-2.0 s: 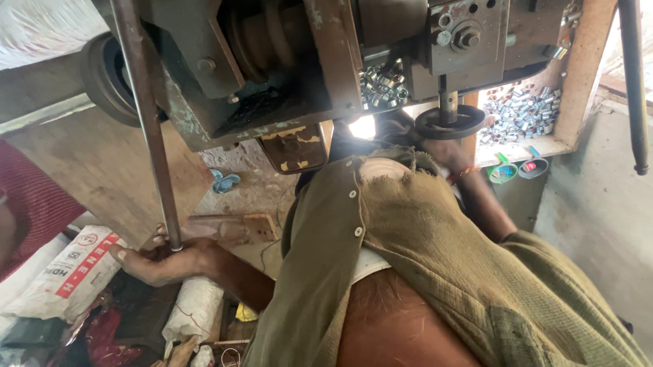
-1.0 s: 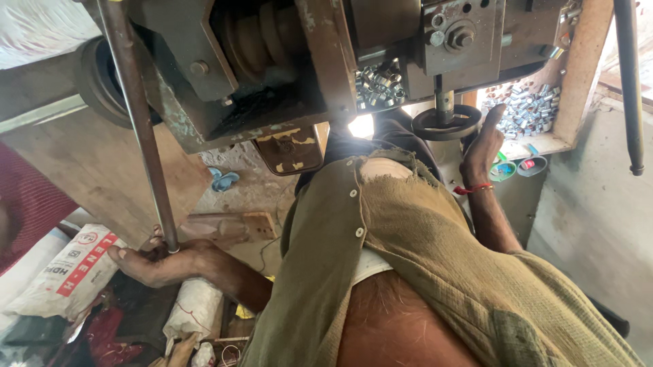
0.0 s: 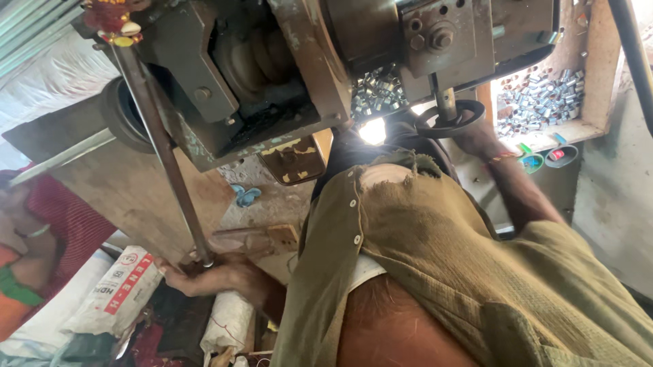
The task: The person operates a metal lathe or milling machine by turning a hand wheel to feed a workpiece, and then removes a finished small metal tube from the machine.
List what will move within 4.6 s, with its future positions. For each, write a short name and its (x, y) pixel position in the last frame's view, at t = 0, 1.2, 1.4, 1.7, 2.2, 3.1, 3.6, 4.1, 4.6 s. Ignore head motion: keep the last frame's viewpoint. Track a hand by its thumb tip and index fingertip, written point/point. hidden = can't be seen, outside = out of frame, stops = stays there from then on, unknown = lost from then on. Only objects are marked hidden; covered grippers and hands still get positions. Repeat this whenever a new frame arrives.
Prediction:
left hand: (168, 273)/(157, 256) (158, 273)/(144, 262) (157, 272)/(147, 258) (158, 271)/(148, 259) (172, 272)/(165, 256) (152, 272)/(148, 255) stops
right hand: (441, 125)/(437, 123) (510, 101)/(469, 116) (486, 111)/(463, 132) (449, 123)/(441, 120) (452, 123)/(444, 122) (495, 104)/(466, 115) (507, 103)/(473, 126) (472, 132)/(460, 131) (428, 129)/(428, 129)

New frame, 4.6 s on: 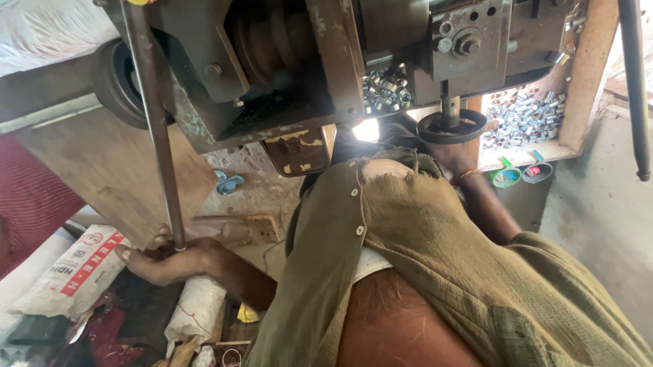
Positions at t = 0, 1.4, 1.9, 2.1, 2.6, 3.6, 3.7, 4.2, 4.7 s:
left hand: (129, 256)/(122, 240) (136, 254)/(125, 239) (131, 255)/(122, 235) (165, 251)/(142, 250) (129, 255)/(115, 241) (132, 254)/(119, 241) (132, 254)/(121, 239) (139, 261)/(137, 242) (126, 255)/(121, 239)
right hand: (422, 133)/(421, 133) (427, 128)/(421, 132) (420, 132)/(419, 121) (443, 130)/(438, 125) (424, 133)/(425, 127) (452, 131)/(445, 151) (422, 134)/(422, 136) (432, 124)/(430, 113) (466, 138)/(459, 127)

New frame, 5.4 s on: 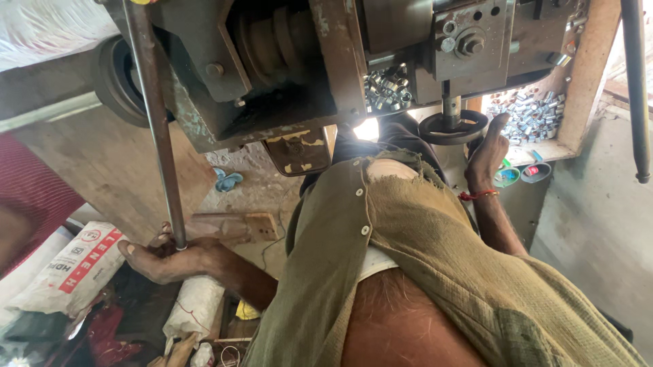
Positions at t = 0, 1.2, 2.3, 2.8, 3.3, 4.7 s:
left hand: (131, 248)/(123, 236) (154, 261)/(146, 240) (137, 252)/(125, 238) (135, 252)/(129, 235) (138, 262)/(135, 242) (135, 256)/(127, 237)
right hand: (510, 115)/(469, 131) (455, 129)/(448, 118) (516, 115)/(486, 145) (419, 132)/(418, 131) (433, 121)/(433, 127) (512, 111)/(474, 132)

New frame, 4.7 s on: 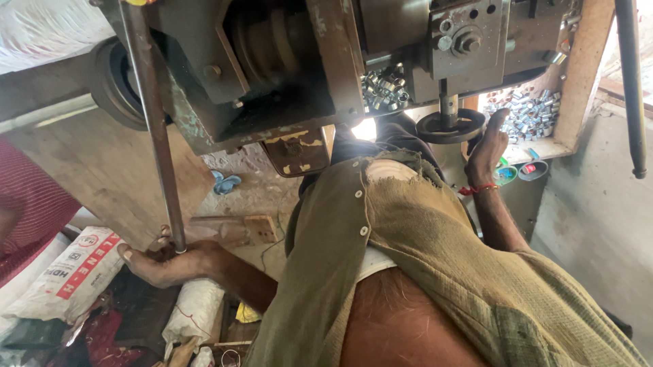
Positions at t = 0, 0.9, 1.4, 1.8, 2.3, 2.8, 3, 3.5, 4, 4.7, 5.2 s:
left hand: (134, 259)/(125, 241) (176, 239)/(149, 258) (129, 257)/(122, 241) (131, 251)/(122, 239) (132, 255)/(122, 230) (141, 260)/(125, 238) (176, 237)/(146, 258) (136, 259)/(124, 241) (142, 257)/(124, 245) (128, 252)/(127, 233) (183, 242)/(157, 254)
right hand: (509, 111)/(471, 133) (437, 131)/(435, 122) (452, 123)/(447, 115) (494, 117)/(463, 117) (496, 116)/(465, 119) (453, 151)/(441, 154) (432, 126)/(433, 124) (462, 140)/(452, 135) (498, 116)/(463, 119) (418, 135)/(413, 130) (438, 128)/(439, 126)

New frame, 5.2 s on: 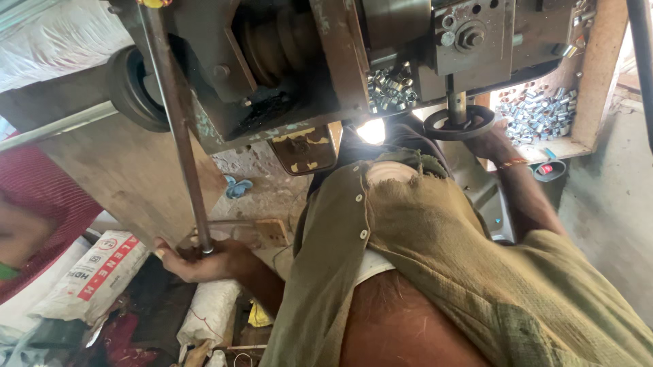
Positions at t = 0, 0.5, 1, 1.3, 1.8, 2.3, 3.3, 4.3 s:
left hand: (197, 242)/(172, 253) (148, 257)/(140, 240) (147, 255)/(140, 237) (152, 257)/(138, 244) (145, 253)/(141, 238) (170, 258)/(150, 248) (152, 255)/(138, 244) (191, 240)/(167, 256)
right hand: (447, 125)/(448, 124) (476, 121)/(466, 110) (509, 110)/(476, 112) (512, 107)/(479, 115) (475, 120)/(468, 122) (448, 125)/(444, 123) (514, 108)/(478, 110) (444, 125)/(443, 122)

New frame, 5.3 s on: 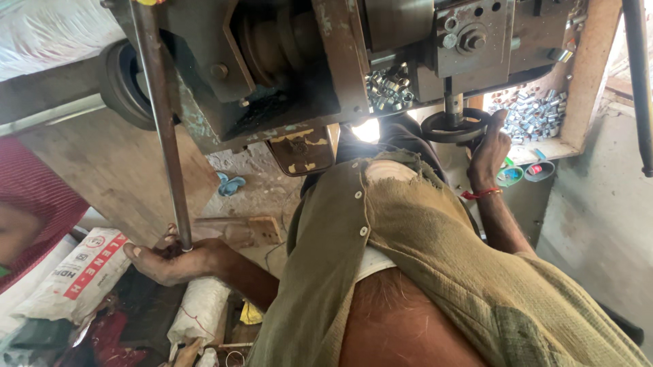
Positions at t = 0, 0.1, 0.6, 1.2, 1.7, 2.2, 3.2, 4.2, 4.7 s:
black hand wheel: (456, 124) (456, 125) (456, 123) (454, 125) (454, 122) (456, 121) (454, 121) (434, 127) (434, 127)
long steel lever rod: (164, 122) (164, 124) (163, 124) (172, 123) (161, 125) (161, 125) (160, 126) (182, 120) (189, 130)
left hand: (139, 253)/(129, 240) (142, 253)/(129, 242) (151, 256)/(132, 245) (177, 244)/(152, 258) (147, 256)/(132, 245) (142, 253)/(130, 246) (143, 255)/(134, 240) (207, 233)/(194, 231) (229, 251)/(210, 233)
right hand: (507, 116)/(472, 114) (508, 114)/(472, 120) (422, 133)/(427, 130) (453, 130)/(446, 127) (451, 125)/(448, 118) (507, 111)/(470, 111) (421, 141)/(417, 133) outside unknown

